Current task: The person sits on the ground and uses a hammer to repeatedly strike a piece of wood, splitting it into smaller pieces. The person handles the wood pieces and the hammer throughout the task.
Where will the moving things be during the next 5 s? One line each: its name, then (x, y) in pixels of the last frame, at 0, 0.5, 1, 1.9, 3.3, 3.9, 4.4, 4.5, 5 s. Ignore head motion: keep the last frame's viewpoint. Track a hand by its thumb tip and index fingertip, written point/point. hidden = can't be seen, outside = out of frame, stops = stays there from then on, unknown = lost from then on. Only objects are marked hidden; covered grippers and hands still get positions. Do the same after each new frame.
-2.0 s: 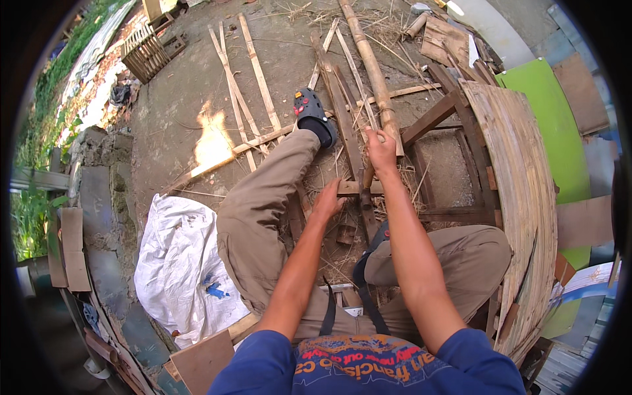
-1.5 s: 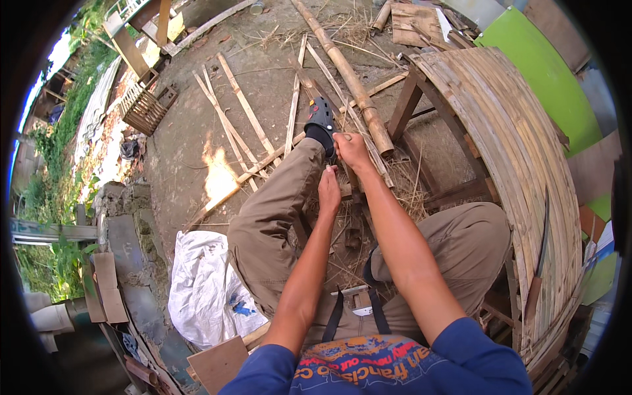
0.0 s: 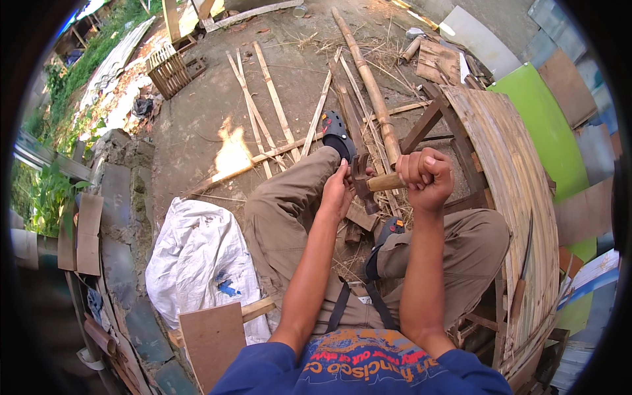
claw hammer with wooden handle: (380, 184) (367, 215) (404, 203) (399, 211) (383, 217) (389, 213) (385, 216) (386, 217) (379, 216)
rectangular wooden block: (359, 216) (359, 216) (359, 216) (359, 216) (353, 214) (355, 208) (343, 195) (342, 191) (310, 162)
small dark wood chunk: (354, 234) (354, 234) (354, 234) (355, 231) (198, 199) stops
left hand: (345, 161)/(360, 165) (338, 168)/(340, 170) (345, 214)/(328, 205) (359, 228)/(357, 226) (353, 214)/(339, 221) (348, 203)/(349, 211) (331, 189)/(337, 191) (330, 187)/(336, 189) (296, 164)/(311, 156)
right hand: (430, 157)/(431, 178) (391, 185)/(397, 205) (424, 176)/(420, 192) (418, 180)/(414, 195) (400, 186)/(393, 198) (414, 195)/(408, 210) (408, 189)/(401, 202) stops

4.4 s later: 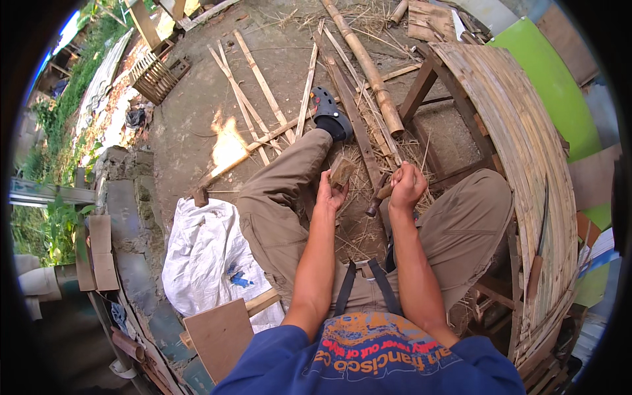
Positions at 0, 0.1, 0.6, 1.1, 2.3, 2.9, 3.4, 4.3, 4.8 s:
claw hammer with wooden handle: (383, 194) (385, 194) (378, 194) (369, 192) (364, 187) (370, 202) (385, 201) (400, 226) (412, 216)
rectangular wooden block: (342, 173) (339, 168) (298, 145) (230, 170) (246, 152) stops
long dark wooden plank: (359, 136) (359, 136) (359, 136) (359, 136) (359, 136) (359, 136) (359, 136) (366, 163) (372, 159)
left hand: (328, 168)/(336, 169) (327, 166)/(335, 166) (284, 149)/(299, 138) (228, 160)/(239, 154) (357, 183)/(363, 200) (358, 187)/(351, 201) (352, 157)/(363, 170) (375, 182)/(356, 179) (376, 185)/(372, 177)
right hand: (406, 161)/(400, 177) (406, 162)/(400, 176) (402, 159)/(397, 175) (390, 158)/(386, 173) (535, 239)/(546, 243) (512, 192)/(514, 188) (385, 223)/(401, 224) (399, 246)/(402, 244) (408, 235)/(416, 235)

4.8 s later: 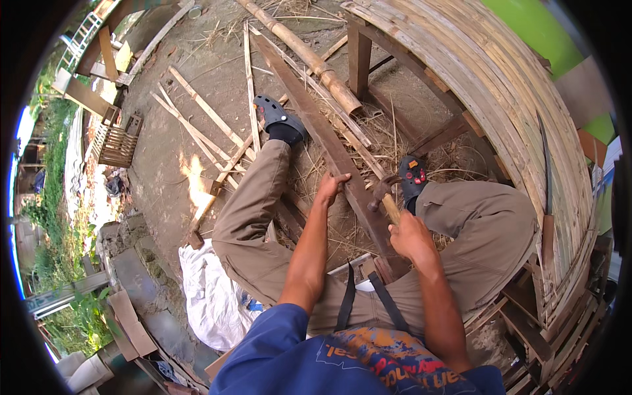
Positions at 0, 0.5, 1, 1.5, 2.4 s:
claw hammer with wooden handle: (389, 205) (393, 192) (410, 168) (393, 179) (371, 192)
long dark wooden plank: (332, 151) (308, 149) (243, 104) (206, 164) (160, 155)
left hand: (347, 176)/(341, 168) (329, 182)/(328, 169) (305, 215)/(312, 165) (150, 152)/(185, 137) (130, 148)/(148, 122)
right hand: (389, 228)/(399, 224) (394, 212)/(402, 207) (403, 193)/(408, 185) (387, 207)/(394, 196) (369, 203)/(381, 196)

